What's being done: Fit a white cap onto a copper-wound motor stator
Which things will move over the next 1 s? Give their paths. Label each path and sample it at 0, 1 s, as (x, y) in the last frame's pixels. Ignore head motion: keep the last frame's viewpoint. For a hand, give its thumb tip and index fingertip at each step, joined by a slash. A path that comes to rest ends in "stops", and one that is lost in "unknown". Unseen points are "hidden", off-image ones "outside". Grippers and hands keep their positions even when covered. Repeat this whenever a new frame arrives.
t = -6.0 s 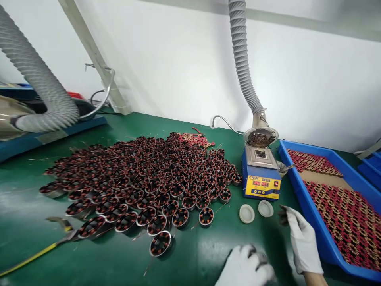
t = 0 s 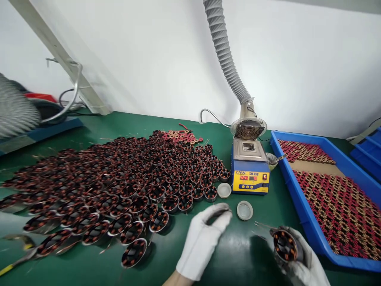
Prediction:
left hand: (231, 216)/(228, 205) (240, 220)/(242, 202)

